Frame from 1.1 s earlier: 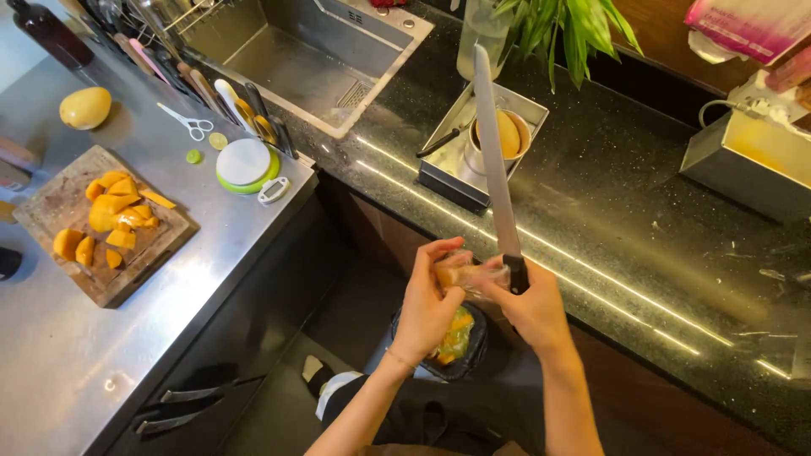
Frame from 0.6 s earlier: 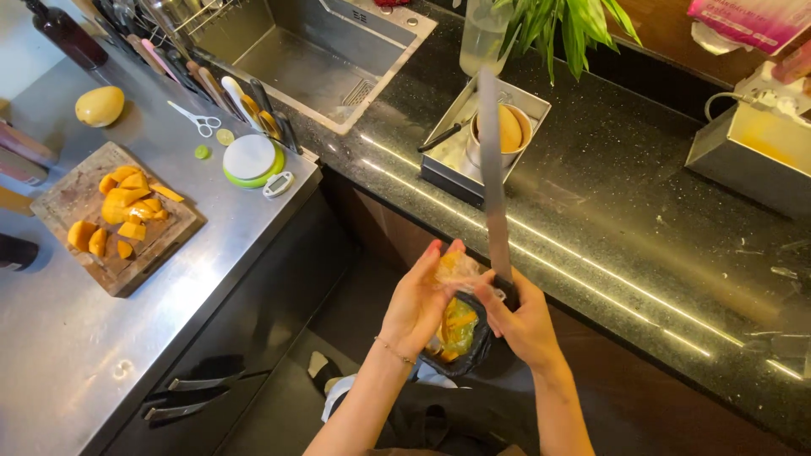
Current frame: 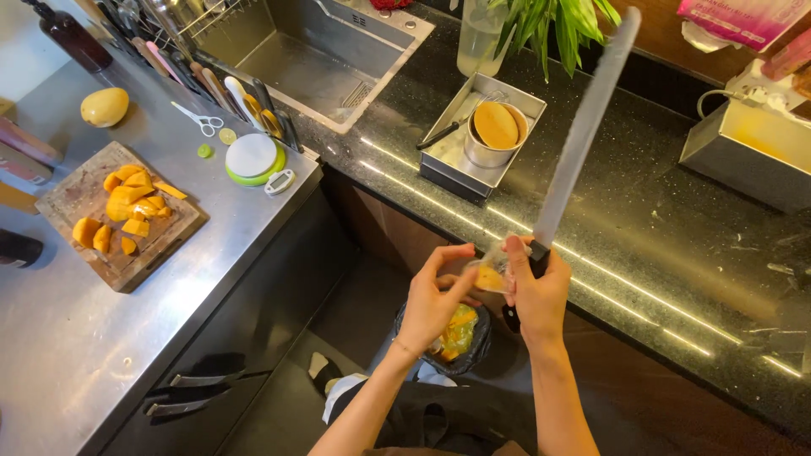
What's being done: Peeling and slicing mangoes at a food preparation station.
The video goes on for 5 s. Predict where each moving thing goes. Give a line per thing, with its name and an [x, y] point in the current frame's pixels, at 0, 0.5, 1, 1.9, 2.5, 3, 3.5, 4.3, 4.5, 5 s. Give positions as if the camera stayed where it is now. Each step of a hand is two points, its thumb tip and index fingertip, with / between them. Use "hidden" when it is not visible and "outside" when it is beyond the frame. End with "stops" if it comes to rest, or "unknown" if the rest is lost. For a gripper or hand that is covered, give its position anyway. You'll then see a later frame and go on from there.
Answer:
long serrated knife with black handle: [568, 180] [566, 188] [530, 184] [479, 207] [488, 214] [511, 227] [628, 247] [613, 247] [537, 225] [375, 249]
clear plastic wrap: [492, 267] [478, 262] [462, 235] [449, 241] [433, 258] [462, 293] [452, 315] [469, 319] hidden hidden
peeled mango piece: [489, 279] [475, 274] [444, 252] [437, 250] [438, 241] [475, 270] [553, 268] [546, 279] [498, 273] [415, 242]
left hand: [473, 272]/[469, 252] [449, 250]/[449, 254] [428, 225]/[432, 227] [425, 228]/[423, 226] [431, 243]/[434, 225] [457, 261]/[461, 247] [446, 302]/[447, 292] [471, 266]/[483, 269] [491, 251]/[520, 255] [392, 219]/[402, 222]
right hand: [513, 242]/[506, 251] [510, 246]/[505, 243] [470, 253]/[473, 251] [463, 241]/[461, 259] [475, 268]/[458, 268] [475, 272]/[468, 272] [565, 270]/[564, 276] [556, 282]/[552, 285] [511, 266]/[507, 272] [441, 289]/[432, 255]

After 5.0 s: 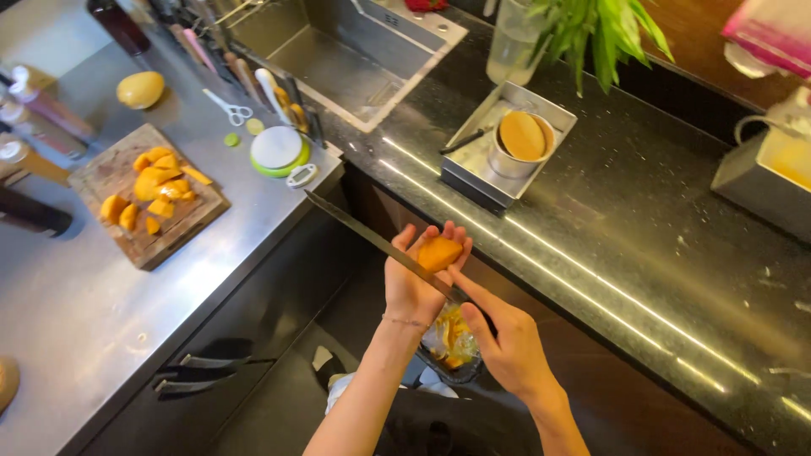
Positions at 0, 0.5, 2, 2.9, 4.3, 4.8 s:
long serrated knife with black handle: [400, 258] [257, 250] [113, 201] [239, 225] [229, 241] [356, 159]
peeled mango piece: [438, 253] [298, 236] [158, 243] [157, 226] [159, 223] [367, 284]
left hand: [418, 227]/[428, 232] [228, 240]/[280, 224] [134, 236]/[143, 228] [171, 236]/[172, 223] [169, 226]/[157, 222] [360, 252]/[373, 267]
right hand: [464, 307]/[458, 271] [332, 278]/[319, 242] [159, 223]/[171, 236] [263, 235]/[287, 248] [253, 245]/[277, 258] [352, 212]/[365, 208]

